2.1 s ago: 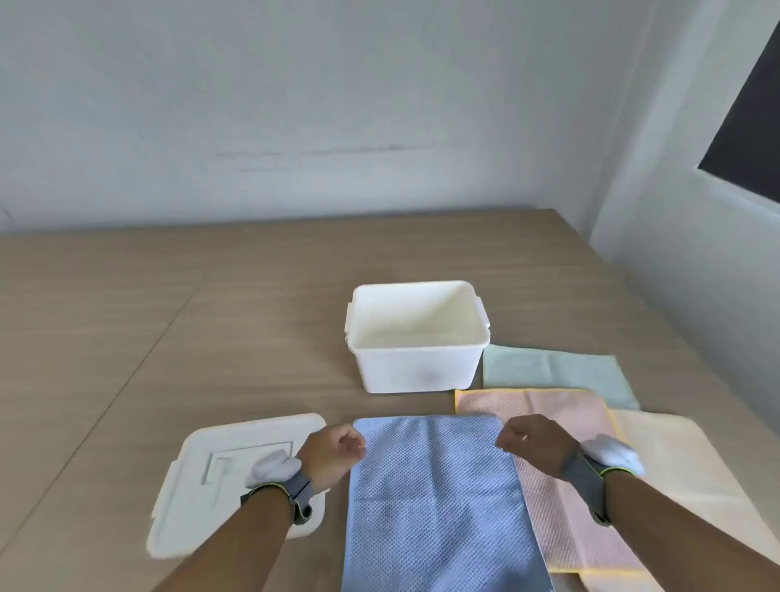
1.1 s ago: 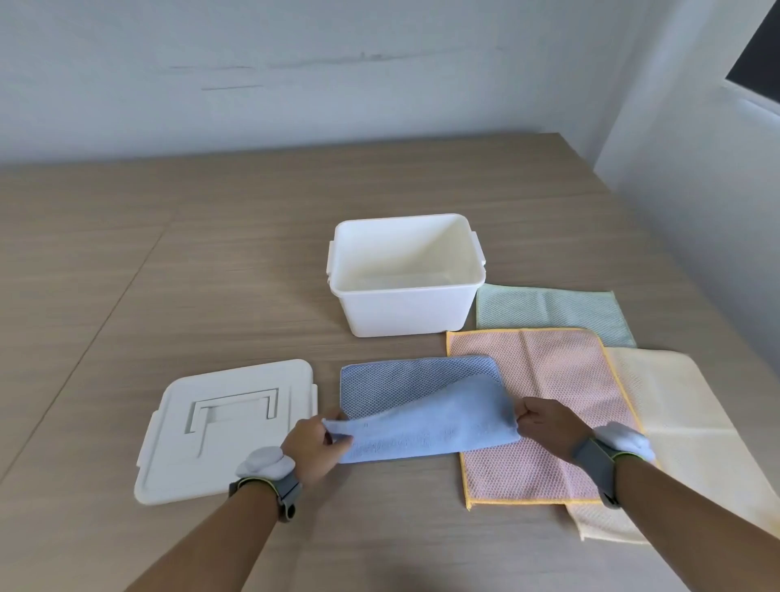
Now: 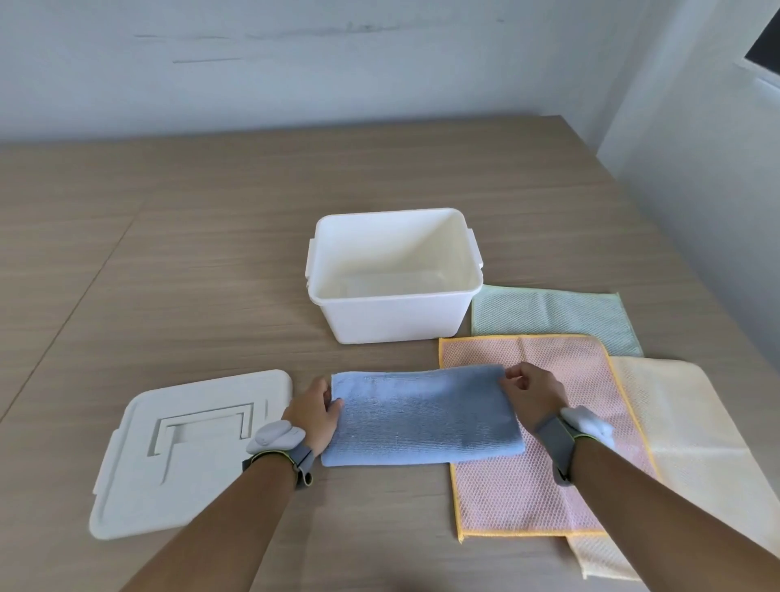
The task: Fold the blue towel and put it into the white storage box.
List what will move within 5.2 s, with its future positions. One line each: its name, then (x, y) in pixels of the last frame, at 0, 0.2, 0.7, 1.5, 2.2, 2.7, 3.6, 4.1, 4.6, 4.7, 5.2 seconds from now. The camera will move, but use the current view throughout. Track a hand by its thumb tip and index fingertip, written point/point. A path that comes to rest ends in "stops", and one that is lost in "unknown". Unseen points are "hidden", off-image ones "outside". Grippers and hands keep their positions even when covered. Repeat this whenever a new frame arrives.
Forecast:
blue towel: (423, 415) (423, 418) (438, 417) (379, 455) (418, 437) (422, 443) (375, 466) (376, 455) (387, 443) (389, 441) (384, 412)
left hand: (339, 395)/(326, 400) (342, 396)/(330, 402) (387, 392)/(386, 371) (326, 457)/(313, 464) (365, 411)/(362, 414) (380, 418)/(372, 428) (303, 482)/(335, 461) (330, 518)/(341, 486) (356, 440)/(332, 459) (360, 438)/(338, 444) (356, 416)/(356, 405)
right hand: (499, 377)/(501, 385) (499, 379)/(505, 391) (514, 418)/(520, 424) (443, 392)/(449, 405) (502, 416)/(506, 420) (504, 428)/(503, 425) (434, 470)/(406, 455) (423, 457)/(419, 461) (414, 436)/(424, 448) (415, 436)/(427, 435) (413, 407)/(409, 395)

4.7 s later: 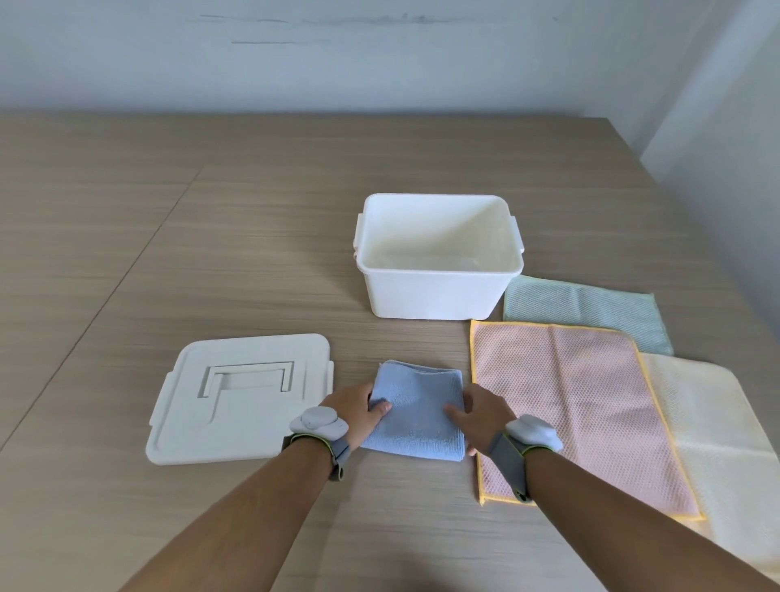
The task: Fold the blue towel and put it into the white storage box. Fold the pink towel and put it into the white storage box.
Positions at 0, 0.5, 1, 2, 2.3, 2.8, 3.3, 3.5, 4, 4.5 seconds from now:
blue towel: (416, 410) (416, 381) (433, 221) (429, 259) stops
pink towel with orange edge: (569, 410) (569, 410) (569, 410) (578, 414) (579, 421) (516, 418) (430, 436) (430, 436) (442, 421) (436, 425)
left hand: (392, 402)/(370, 406) (394, 376)/(393, 368) (397, 214)/(413, 204) (483, 367)/(478, 351) (499, 390)/(498, 361) (431, 382)/(440, 357) (332, 423)/(359, 409) (333, 442)/(358, 430) (358, 422)/(352, 417) (352, 419)/(343, 420)
right hand: (444, 405)/(455, 406) (446, 376)/(443, 364) (482, 203)/(466, 198) (652, 357)/(646, 362) (642, 404)/(641, 398) (588, 394)/(574, 373) (531, 419)/(501, 405) (518, 439)/(495, 423) (530, 431)/(530, 444) (515, 429)/(536, 440)

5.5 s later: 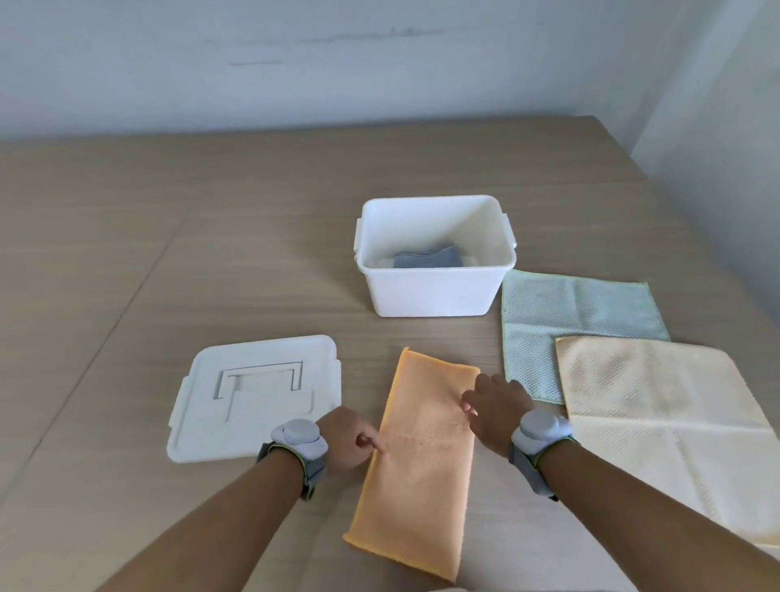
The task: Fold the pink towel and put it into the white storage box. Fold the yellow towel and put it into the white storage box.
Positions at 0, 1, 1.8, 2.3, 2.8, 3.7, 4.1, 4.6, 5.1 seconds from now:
pink towel with orange edge: (422, 458) (419, 402) (417, 398) (410, 259) (432, 253) stops
yellow towel: (670, 427) (670, 427) (670, 427) (670, 427) (670, 427) (677, 431) (682, 439) (589, 414) (451, 427)
left hand: (367, 443)/(384, 450) (390, 434)/(385, 428) (391, 392)/(375, 392) (374, 251)/(354, 246) (408, 244)/(410, 238) (577, 408)/(574, 396) (584, 409)/(579, 392) (472, 383)/(490, 353) (350, 418)/(361, 390)
right hand: (468, 407)/(458, 395) (461, 416)/(471, 431) (442, 397)/(448, 391) (448, 265)/(468, 256) (468, 236)/(460, 239) (738, 422)/(730, 415) (738, 440)/(736, 424) (643, 402)/(626, 371) (533, 409)/(523, 384)

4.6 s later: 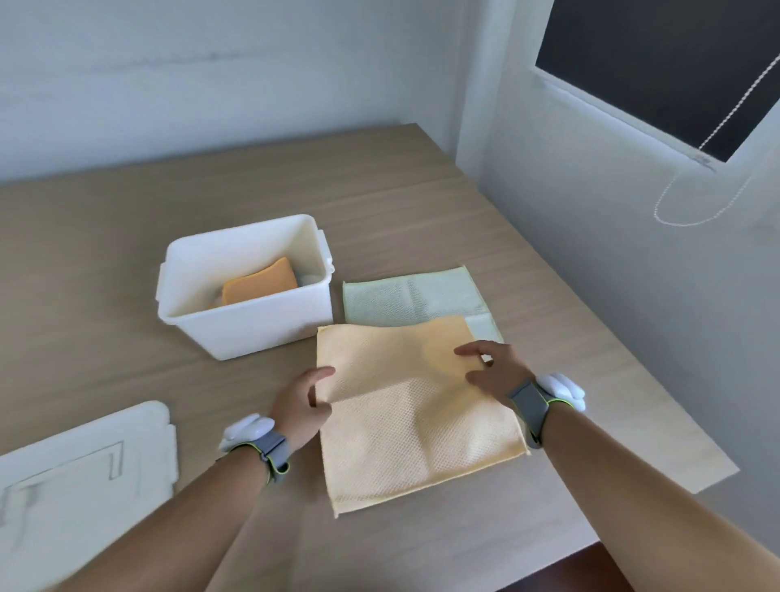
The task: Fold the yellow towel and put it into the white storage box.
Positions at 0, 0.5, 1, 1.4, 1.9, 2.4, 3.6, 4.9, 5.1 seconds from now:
yellow towel: (412, 406) (294, 462) (296, 460) (292, 431) (302, 420) (306, 415) (280, 470) (232, 337) (226, 266)
left hand: (313, 408)/(328, 371) (186, 490)/(200, 452) (229, 524)/(221, 515) (206, 455)/(216, 470) (218, 441)/(210, 444) (262, 414)/(272, 380) (218, 522)/(252, 489) (183, 354)/(152, 333) (168, 288)/(184, 271)
right hand: (463, 378)/(446, 353) (380, 413)/(369, 391) (388, 433)/(382, 433) (378, 409)/(387, 417) (378, 398)/(392, 400) (343, 428)/(339, 415) (317, 471)/(313, 470) (272, 331)/(279, 322) (266, 250)/(252, 244)

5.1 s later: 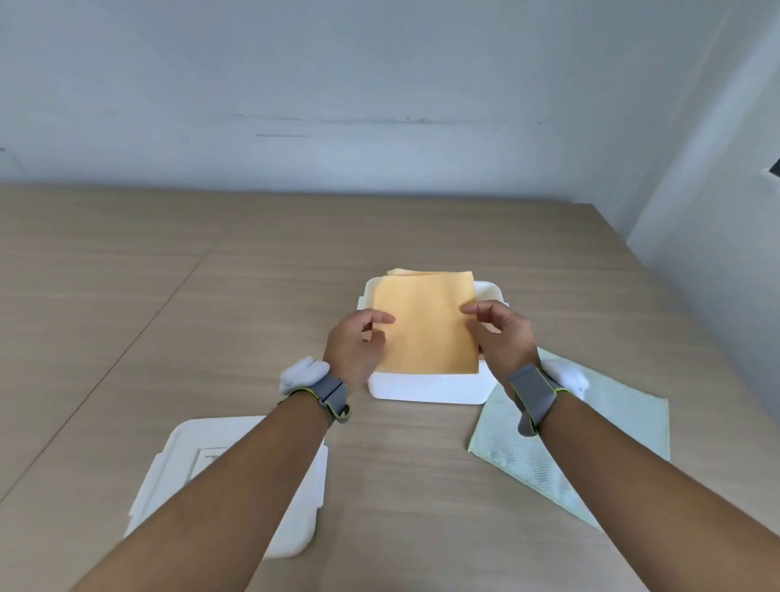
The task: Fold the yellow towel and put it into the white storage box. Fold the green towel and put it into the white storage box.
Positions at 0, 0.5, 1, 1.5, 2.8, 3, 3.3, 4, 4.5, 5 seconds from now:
yellow towel: (424, 322) (435, 338) stops
green towel: (579, 427) (579, 427) (579, 427) (593, 457) (435, 493) (451, 505) (446, 508) (449, 521) (434, 539) (433, 494)
left hand: (378, 331)/(396, 321) (412, 318)/(419, 305) (522, 433)/(525, 425) (514, 453)/(526, 436) (363, 516)/(352, 509) (364, 487)/(359, 482) (367, 488)/(358, 476) (398, 512)/(417, 481) (375, 556)/(395, 541) (399, 557)/(397, 530)
right hand: (469, 320)/(462, 312) (470, 301)/(467, 316) (642, 441)/(639, 438) (664, 479)/(666, 474) (532, 524)/(532, 530) (541, 508)/(545, 522) (532, 509)/(544, 519) (490, 544)/(482, 535) (497, 571)/(468, 545) (481, 511)/(480, 521)

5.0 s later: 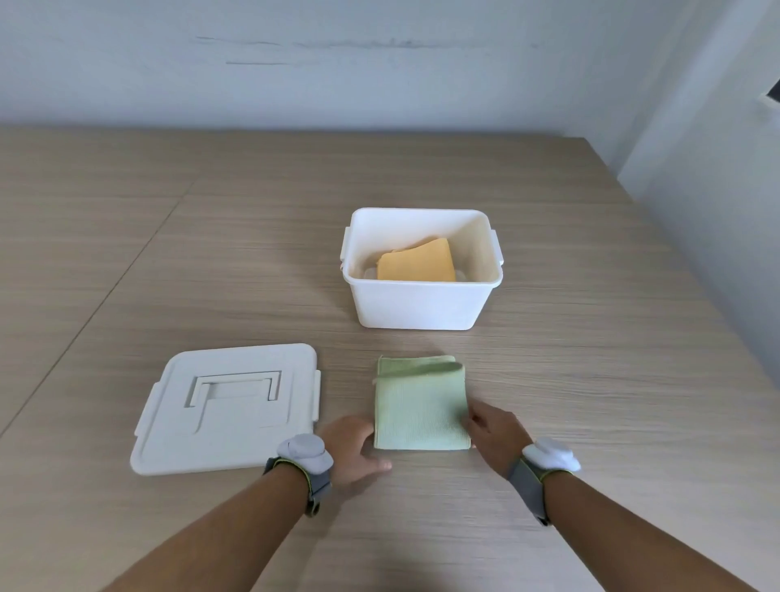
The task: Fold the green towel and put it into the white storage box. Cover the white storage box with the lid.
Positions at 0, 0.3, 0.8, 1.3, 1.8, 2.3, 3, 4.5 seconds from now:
green towel: (422, 404) (421, 404) (418, 386) (426, 220) (422, 263) (422, 261) (422, 261) hidden
white box lid: (227, 406) (227, 406) (227, 406) (227, 406) (227, 406) (227, 406) (240, 403) (421, 253)
left hand: (391, 456)/(389, 436) (387, 411)/(375, 422) (400, 392)/(399, 380) (387, 223)/(394, 208) (401, 252)/(397, 233) (186, 274)/(194, 268) (159, 410)/(153, 420) (359, 256)/(337, 245)
right hand: (465, 416)/(464, 425) (458, 408)/(467, 421) (443, 399)/(450, 390) (461, 225)/(452, 196) (445, 239)/(437, 235) (314, 323)/(313, 330) (291, 378)/(292, 384) (485, 250)/(503, 241)

